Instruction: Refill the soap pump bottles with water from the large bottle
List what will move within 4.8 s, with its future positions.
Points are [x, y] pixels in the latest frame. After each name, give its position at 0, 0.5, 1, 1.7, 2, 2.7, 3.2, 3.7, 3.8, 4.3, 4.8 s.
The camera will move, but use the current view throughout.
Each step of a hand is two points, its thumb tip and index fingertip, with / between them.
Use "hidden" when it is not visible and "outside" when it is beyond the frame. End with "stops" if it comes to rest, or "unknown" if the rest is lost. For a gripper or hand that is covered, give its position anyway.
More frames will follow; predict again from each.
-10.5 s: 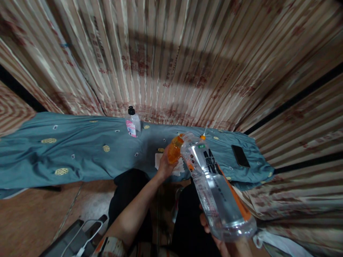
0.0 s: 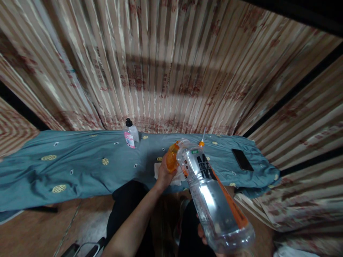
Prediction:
large clear water bottle with silver and orange label: [214, 200] [213, 196] [213, 192] [211, 194] stops
right hand: [215, 216]/[211, 202] [228, 235]/[214, 206] [220, 226]/[212, 203] [220, 224]/[211, 204] [216, 224]/[210, 204] [219, 226]/[211, 196] [222, 230]/[211, 198] [220, 229]/[210, 198] [219, 227]/[210, 199] [221, 229]/[210, 199] [222, 229]/[211, 200]

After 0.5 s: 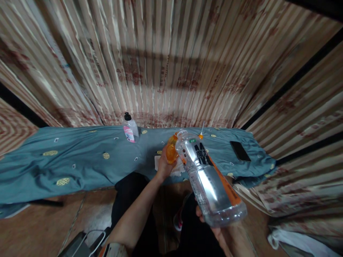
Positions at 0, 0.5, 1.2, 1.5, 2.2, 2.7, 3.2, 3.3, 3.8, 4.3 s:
right hand: [224, 214]/[211, 192] [216, 208]/[210, 189] [216, 206]/[208, 190] [212, 206]/[207, 189] [215, 207]/[208, 183] [218, 210]/[209, 185] stops

